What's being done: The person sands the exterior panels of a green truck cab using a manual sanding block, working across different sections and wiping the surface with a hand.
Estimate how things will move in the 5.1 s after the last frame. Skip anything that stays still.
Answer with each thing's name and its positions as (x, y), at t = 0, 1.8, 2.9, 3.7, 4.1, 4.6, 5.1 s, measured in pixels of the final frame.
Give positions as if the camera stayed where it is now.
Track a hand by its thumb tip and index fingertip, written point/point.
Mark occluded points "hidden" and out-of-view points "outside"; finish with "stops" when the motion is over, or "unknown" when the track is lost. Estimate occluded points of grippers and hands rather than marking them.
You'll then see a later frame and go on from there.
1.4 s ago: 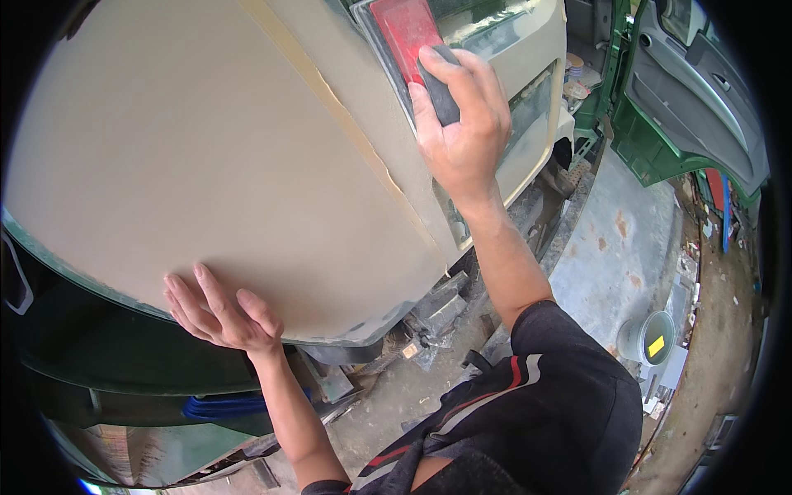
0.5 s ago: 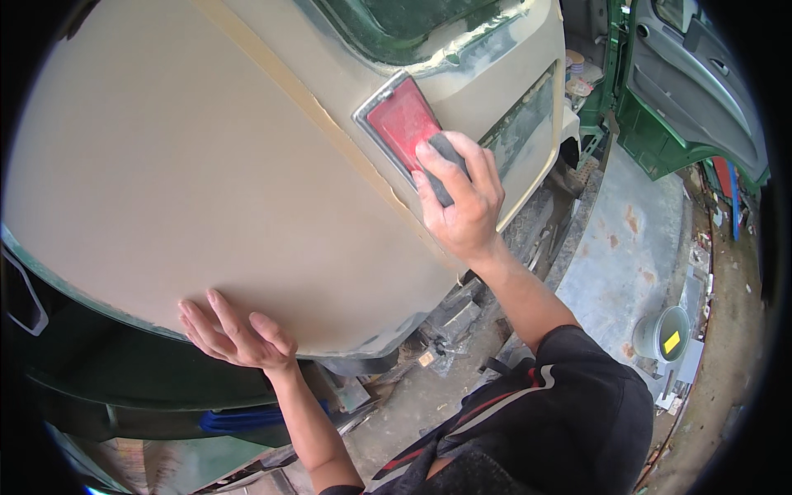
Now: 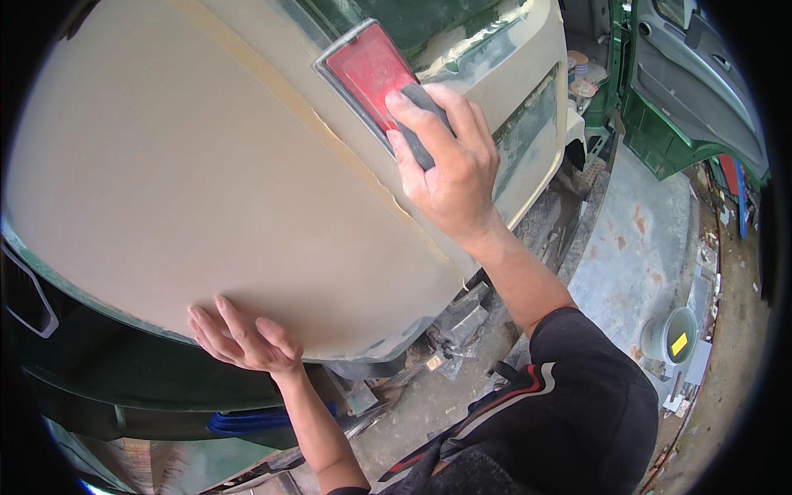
red sanding block with dark grey handle: (389, 97) (399, 125) (366, 87) (351, 83) (361, 88) (412, 173) (431, 196)
right hand: (400, 134)/(390, 100) (405, 147)/(395, 116) (387, 156)/(369, 112) (376, 152)/(359, 104) (384, 160)/(370, 113) (415, 207)/(405, 175) (433, 219)/(426, 194)

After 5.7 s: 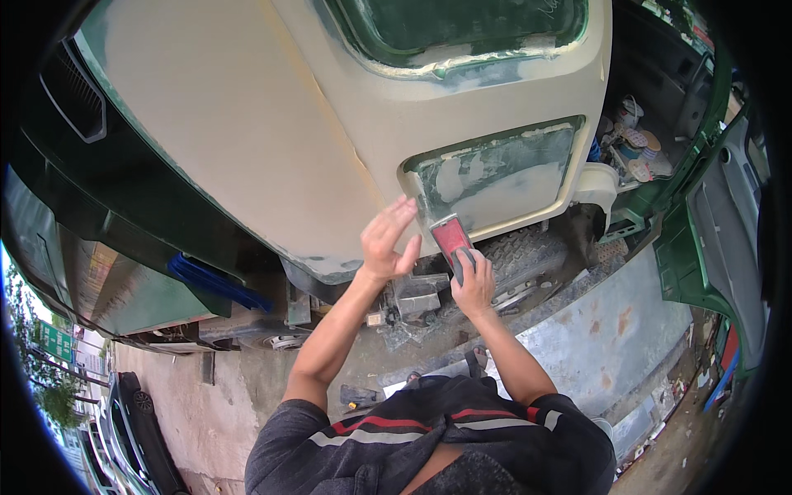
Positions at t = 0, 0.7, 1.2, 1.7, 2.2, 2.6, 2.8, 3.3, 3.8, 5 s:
red sanding block with dark grey handle: (457, 247) (556, 384) (538, 383) (532, 392) (525, 405) (541, 381) (546, 374) (556, 385) hidden hidden
left hand: (412, 228)/(408, 199) (452, 197)/(471, 177) (493, 209)/(511, 186) (506, 194)/(524, 168) (519, 138)/(528, 99) (551, 121)/(567, 88) (530, 124)/(543, 89) (432, 123)/(388, 94) (517, 127)/(491, 98) unknown
right hand: (459, 275)/(460, 251) (551, 389)/(565, 381) (538, 382)/(551, 382) (532, 390)/(544, 391) (523, 403)/(536, 407) (542, 380)/(553, 381) (547, 373)/(559, 374) (553, 386)/(564, 387) (600, 335)/(608, 333) (556, 266)/(561, 259)

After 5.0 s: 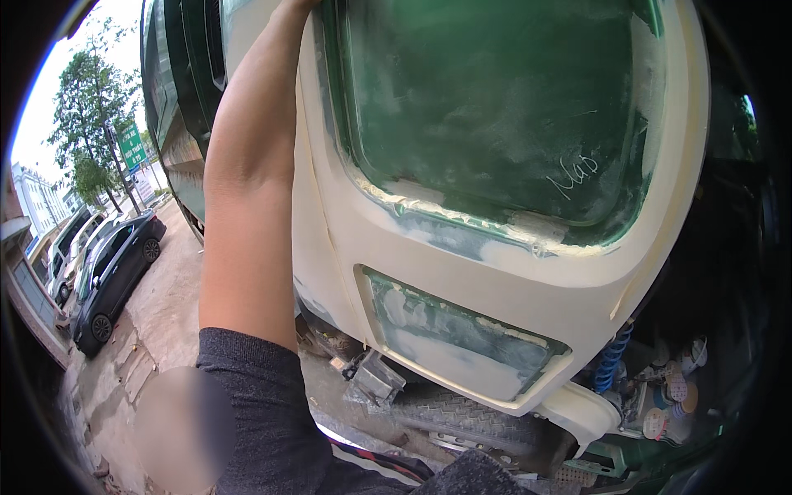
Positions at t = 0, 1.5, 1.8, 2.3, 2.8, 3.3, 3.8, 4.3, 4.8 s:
red sanding block with dark grey handle: hidden hidden hidden hidden (488, 480) (476, 491) outside outside outside
right hand: (495, 451)/(506, 450) (483, 465)/(497, 464) (482, 473)/(497, 472) outside (482, 483)/(496, 480) (466, 494)/(484, 493) outside outside outside

